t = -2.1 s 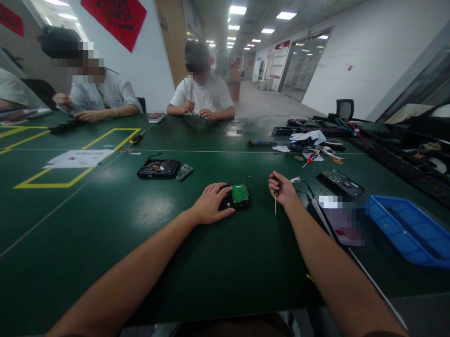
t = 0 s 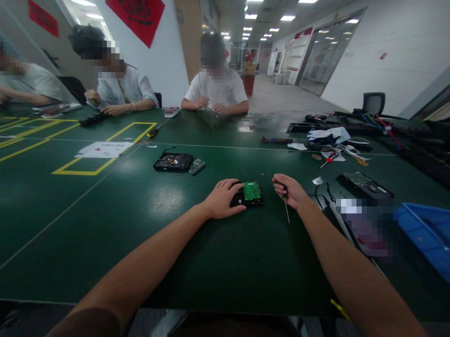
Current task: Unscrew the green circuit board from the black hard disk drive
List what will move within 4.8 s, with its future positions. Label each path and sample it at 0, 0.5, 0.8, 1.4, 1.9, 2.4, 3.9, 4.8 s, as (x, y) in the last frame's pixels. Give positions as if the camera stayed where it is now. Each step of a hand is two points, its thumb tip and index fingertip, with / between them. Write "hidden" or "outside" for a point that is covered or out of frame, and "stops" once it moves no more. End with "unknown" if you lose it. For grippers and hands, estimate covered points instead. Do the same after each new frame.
black and yellow screwdriver: (285, 200) (280, 208) (280, 206) (279, 207) (280, 205) (281, 207) (281, 179) (278, 180)
right hand: (284, 178)/(286, 180) (265, 194)/(268, 193) (264, 195)/(267, 195) (263, 197)/(264, 197) (266, 190)/(267, 191) (267, 196)/(263, 196) (287, 171)/(289, 162) (285, 181)/(290, 163)

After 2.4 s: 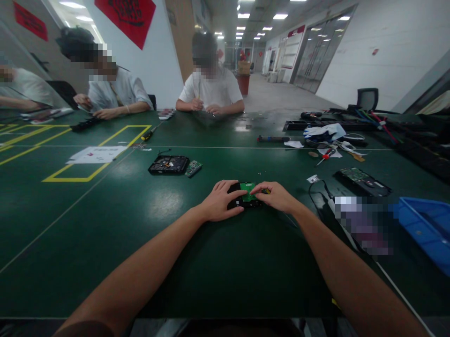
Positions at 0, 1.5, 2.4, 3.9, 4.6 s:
black and yellow screwdriver: (278, 207) (278, 179) (275, 180) (272, 176) (264, 179)
right hand: (265, 197)/(260, 197) (283, 171)/(285, 162) (282, 181)/(286, 162) (280, 181)/(291, 163) (272, 186)/(284, 166)

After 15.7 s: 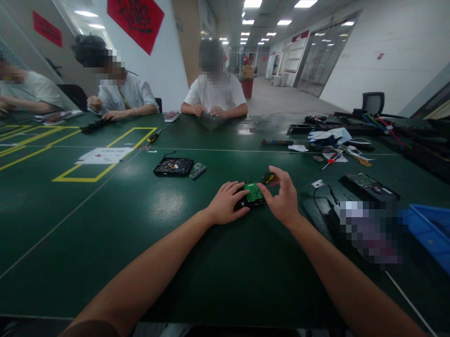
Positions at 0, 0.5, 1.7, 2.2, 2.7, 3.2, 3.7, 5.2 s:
right hand: (271, 186)/(279, 168) (271, 186)/(277, 164) (268, 181)/(271, 160) (270, 183)/(274, 162) (273, 187)/(281, 165) (274, 185)/(280, 165) (274, 185)/(279, 165) (272, 182)/(275, 163)

